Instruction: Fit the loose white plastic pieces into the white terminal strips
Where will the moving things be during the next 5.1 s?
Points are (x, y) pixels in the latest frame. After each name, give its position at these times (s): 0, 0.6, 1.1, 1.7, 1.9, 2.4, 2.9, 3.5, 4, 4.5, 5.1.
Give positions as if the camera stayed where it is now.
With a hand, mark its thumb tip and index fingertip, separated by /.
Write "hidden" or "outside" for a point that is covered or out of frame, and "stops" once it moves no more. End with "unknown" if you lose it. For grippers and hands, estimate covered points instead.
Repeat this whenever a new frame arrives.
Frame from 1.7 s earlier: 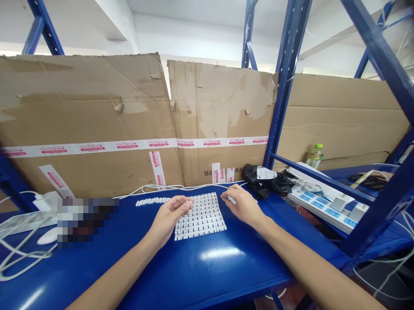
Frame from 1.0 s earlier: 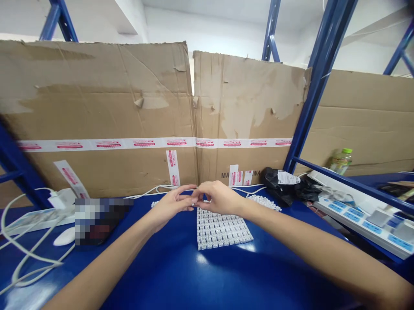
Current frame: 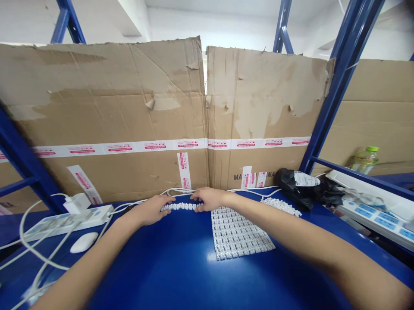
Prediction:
row of white terminal blocks: (180, 207) (179, 207) (176, 207) (177, 207) (177, 208) (177, 209) (179, 209) (179, 209) (178, 209) (180, 209) (170, 210)
left hand: (169, 210)/(177, 202) (173, 210)/(177, 208) (160, 211)/(173, 206) (166, 211)/(174, 209) (169, 211)/(174, 209) (168, 212)/(174, 209) (177, 210)/(174, 211) (179, 211)/(176, 209) (177, 210)/(178, 208) (182, 211)/(188, 206) (141, 212)/(151, 201)
right hand: (195, 212)/(190, 201) (189, 212)/(182, 204) (188, 212)/(181, 205) (188, 211)/(181, 205) (187, 212)/(182, 205) (187, 212)/(184, 206) (191, 214)/(188, 207) (190, 214)/(186, 207) (190, 214)/(186, 207) (191, 214)/(188, 207) (186, 215)/(182, 207)

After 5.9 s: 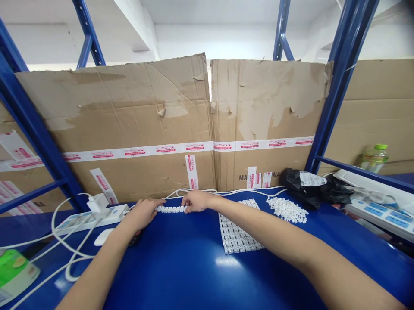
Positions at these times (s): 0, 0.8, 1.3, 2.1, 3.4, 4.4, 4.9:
row of white terminal blocks: (171, 209) (173, 206) (173, 206) (175, 206) (176, 205) (179, 204) (180, 204)
left hand: (154, 210)/(167, 202) (163, 208)/(170, 204) (166, 208)/(172, 203) (173, 207)/(177, 204) (178, 207)/(182, 203) (185, 205)/(187, 202) (184, 204)/(184, 197)
right hand: (185, 214)/(183, 208) (186, 210)/(183, 205) (187, 208)/(183, 204) (187, 209)/(183, 204) (185, 208)/(182, 204) (188, 207)/(184, 204) (189, 200)/(185, 201)

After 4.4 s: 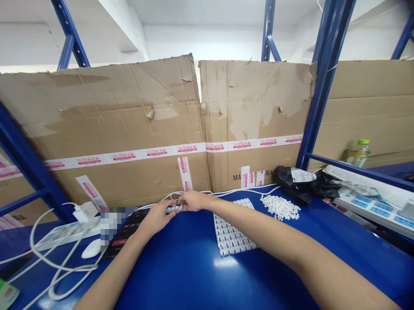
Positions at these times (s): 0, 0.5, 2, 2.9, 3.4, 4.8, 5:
row of white terminal blocks: (172, 208) (173, 209) (183, 212) stops
small white terminal block: hidden hidden (237, 219) (249, 209) (253, 207) (254, 205) (257, 204)
left hand: (179, 209)/(181, 205) (178, 208)/(178, 200) (244, 222)/(237, 211) (257, 213)/(250, 205) (262, 211)/(253, 204) (262, 208)/(252, 201) (265, 211)/(255, 202)
right hand: (182, 211)/(178, 207) (184, 203)/(179, 205) (271, 203)/(267, 204) (272, 195)/(270, 196) (262, 204)/(256, 204) (267, 199)/(263, 199) (266, 203)/(260, 203)

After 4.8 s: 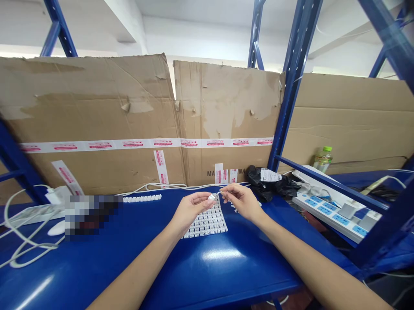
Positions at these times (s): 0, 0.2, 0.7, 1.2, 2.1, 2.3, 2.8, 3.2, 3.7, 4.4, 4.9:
small white terminal block: (212, 197) (213, 197) (214, 202) (213, 204) (208, 198) (207, 198) (208, 197) (205, 195) (193, 192) (175, 208) (161, 219)
left hand: (215, 200)/(213, 195) (217, 202)/(214, 195) (216, 206)/(218, 199) (220, 210)/(219, 202) (206, 196)/(209, 191) (204, 196)/(208, 191) (206, 197)/(209, 191) (204, 195)/(207, 189) (193, 191)/(193, 189) (173, 227)/(176, 219) (179, 265)/(188, 247)
right hand: (224, 193)/(221, 193) (221, 196)/(217, 196) (221, 202)/(215, 204) (217, 204)/(213, 204) (221, 199)/(219, 198) (221, 199)/(219, 198) (221, 199)/(220, 198) (222, 199)/(219, 197) (223, 198)/(221, 197) (228, 203)/(227, 201) (226, 203)/(227, 201)

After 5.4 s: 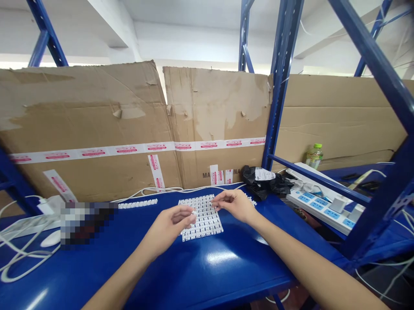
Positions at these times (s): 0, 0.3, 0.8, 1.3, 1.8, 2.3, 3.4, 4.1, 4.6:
small white terminal block: (194, 214) (206, 211) (205, 213) (204, 213) (198, 207) (200, 207) (207, 212) (206, 211) (180, 215)
left hand: (198, 218)/(196, 214) (209, 213)/(206, 209) (209, 216)/(207, 212) (209, 214)/(207, 212) (203, 209)/(200, 205) (205, 211)/(202, 204) (211, 216)/(210, 208) (207, 210)/(207, 197) (207, 216)/(207, 204)
right hand: (214, 204)/(214, 202) (213, 207)/(210, 209) (212, 209)/(208, 212) (212, 209)/(208, 213) (219, 198)/(217, 193) (214, 209)/(214, 201) (210, 210)/(210, 205) (210, 216)/(205, 208) (208, 221)/(199, 213)

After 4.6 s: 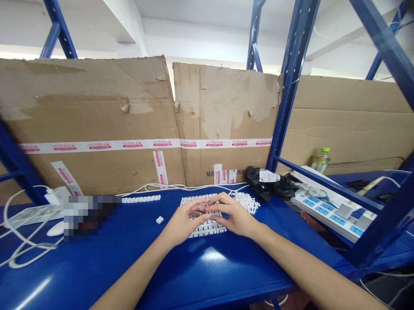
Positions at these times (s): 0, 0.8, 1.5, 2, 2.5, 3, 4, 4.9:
small white terminal block: (184, 212) (150, 216) stops
small white terminal block: hidden hidden (185, 232) (180, 227) (206, 204) (210, 210) (202, 202) (212, 210)
small white terminal block: hidden (189, 234) (191, 234) (188, 245) stops
left hand: (211, 214)/(211, 202) (158, 217)/(163, 213) (191, 249)/(196, 236) (182, 229)/(187, 221) (211, 207)/(210, 200) (215, 214)/(215, 206) (205, 202)/(205, 200) (215, 213)/(214, 208)
right hand: (212, 220)/(204, 211) (226, 202)/(221, 199) unknown

